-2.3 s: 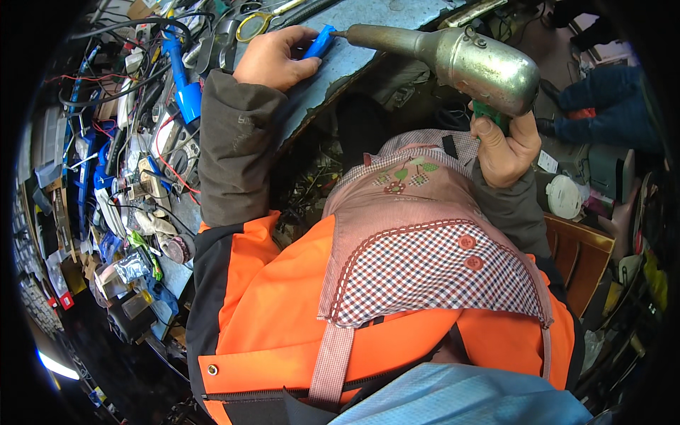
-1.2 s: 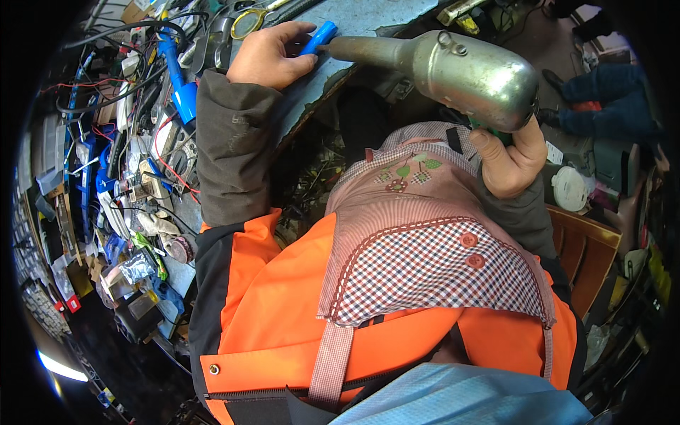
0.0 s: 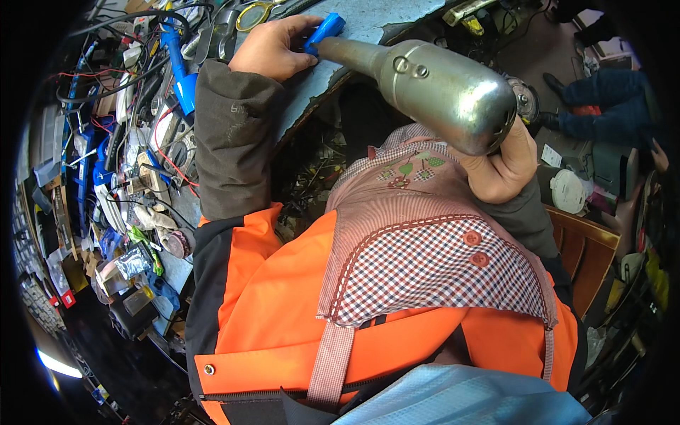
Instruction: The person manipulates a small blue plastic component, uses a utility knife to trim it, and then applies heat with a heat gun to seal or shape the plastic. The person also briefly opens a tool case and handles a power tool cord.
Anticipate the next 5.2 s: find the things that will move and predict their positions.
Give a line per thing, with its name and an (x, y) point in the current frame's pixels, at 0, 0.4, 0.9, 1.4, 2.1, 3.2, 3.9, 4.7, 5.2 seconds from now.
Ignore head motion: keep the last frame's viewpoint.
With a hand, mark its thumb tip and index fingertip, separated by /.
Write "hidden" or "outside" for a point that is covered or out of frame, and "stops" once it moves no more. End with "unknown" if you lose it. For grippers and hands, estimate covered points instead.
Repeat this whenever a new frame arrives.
metal heat gun with green handle: (430, 85) (452, 70) (475, 48) (492, 28) (487, 39) (431, 74) (442, 64) (450, 52) (440, 76)
right hand: (453, 146)/(471, 94) (464, 131)/(487, 86) (479, 110)/(503, 72) (521, 68)/(505, 55) (502, 91)/(500, 66) (448, 130)/(466, 85) (455, 123)/(475, 82) (459, 111)/(482, 74) (451, 132)/(467, 92)

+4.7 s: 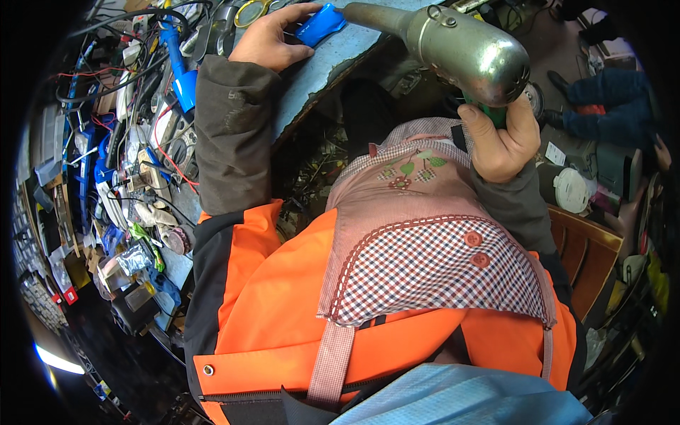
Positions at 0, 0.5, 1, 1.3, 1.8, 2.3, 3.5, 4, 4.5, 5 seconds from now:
metal heat gun with green handle: (452, 48) (441, 73) (436, 72) (433, 74) (437, 77) (436, 79) (455, 67) (458, 72) (435, 80) (439, 79)
left hand: (309, 48)/(322, 5) (309, 47)/(319, 7) (308, 44)/(320, 8) (310, 48)/(319, 9) (310, 47)/(318, 8) (307, 47)/(313, 8) (314, 40)/(313, 13) stops
right hand: (461, 108)/(485, 70) (453, 130)/(469, 89) (449, 132)/(467, 89) (448, 131)/(463, 89) (451, 133)/(468, 93) (451, 135)/(469, 93) (459, 125)/(483, 82) (460, 124)/(480, 88) (452, 128)/(468, 89) (455, 127)/(472, 89)

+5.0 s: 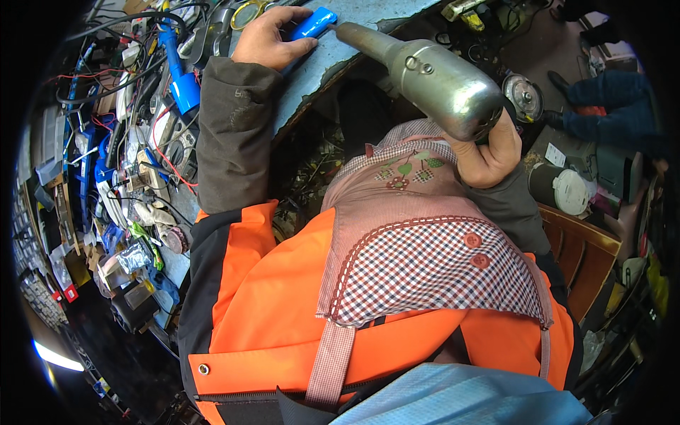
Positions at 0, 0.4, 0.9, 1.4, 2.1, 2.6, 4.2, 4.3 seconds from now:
metal heat gun with green handle: (430, 81) (435, 79) (441, 77) (453, 70) (484, 57) (491, 55) (465, 22) (463, 21)
left hand: (310, 40)/(308, 12) (310, 41)/(308, 12) (310, 41)/(308, 12) (311, 41)/(311, 12) (325, 33)/(317, 10) (332, 26)/(319, 12) (295, 43)/(295, 14) (296, 44)/(296, 15)
right hand: (446, 129)/(465, 91) (450, 128)/(466, 89) (449, 127)/(469, 90) (456, 123)/(477, 89) (490, 104)/(487, 83) (498, 98)/(492, 84) (483, 81)/(483, 50) (479, 84)/(483, 49)

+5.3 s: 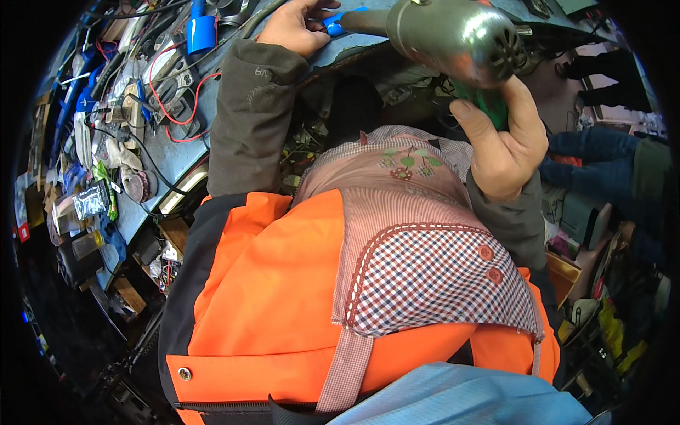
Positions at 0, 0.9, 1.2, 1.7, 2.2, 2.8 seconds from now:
metal heat gun with green handle: (446, 37) (462, 33) (467, 37) (439, 13) (453, 7) (492, 24)
left hand: (326, 36)/outside (328, 35)/outside (328, 35)/outside (330, 32)/outside (331, 30)/outside (333, 21)/(336, 5)
right hand: (454, 104)/(483, 61) (475, 99)/(503, 57) (479, 104)/(506, 62) (458, 71)/(477, 27) (469, 54)/(485, 13) (508, 68)/(521, 34)

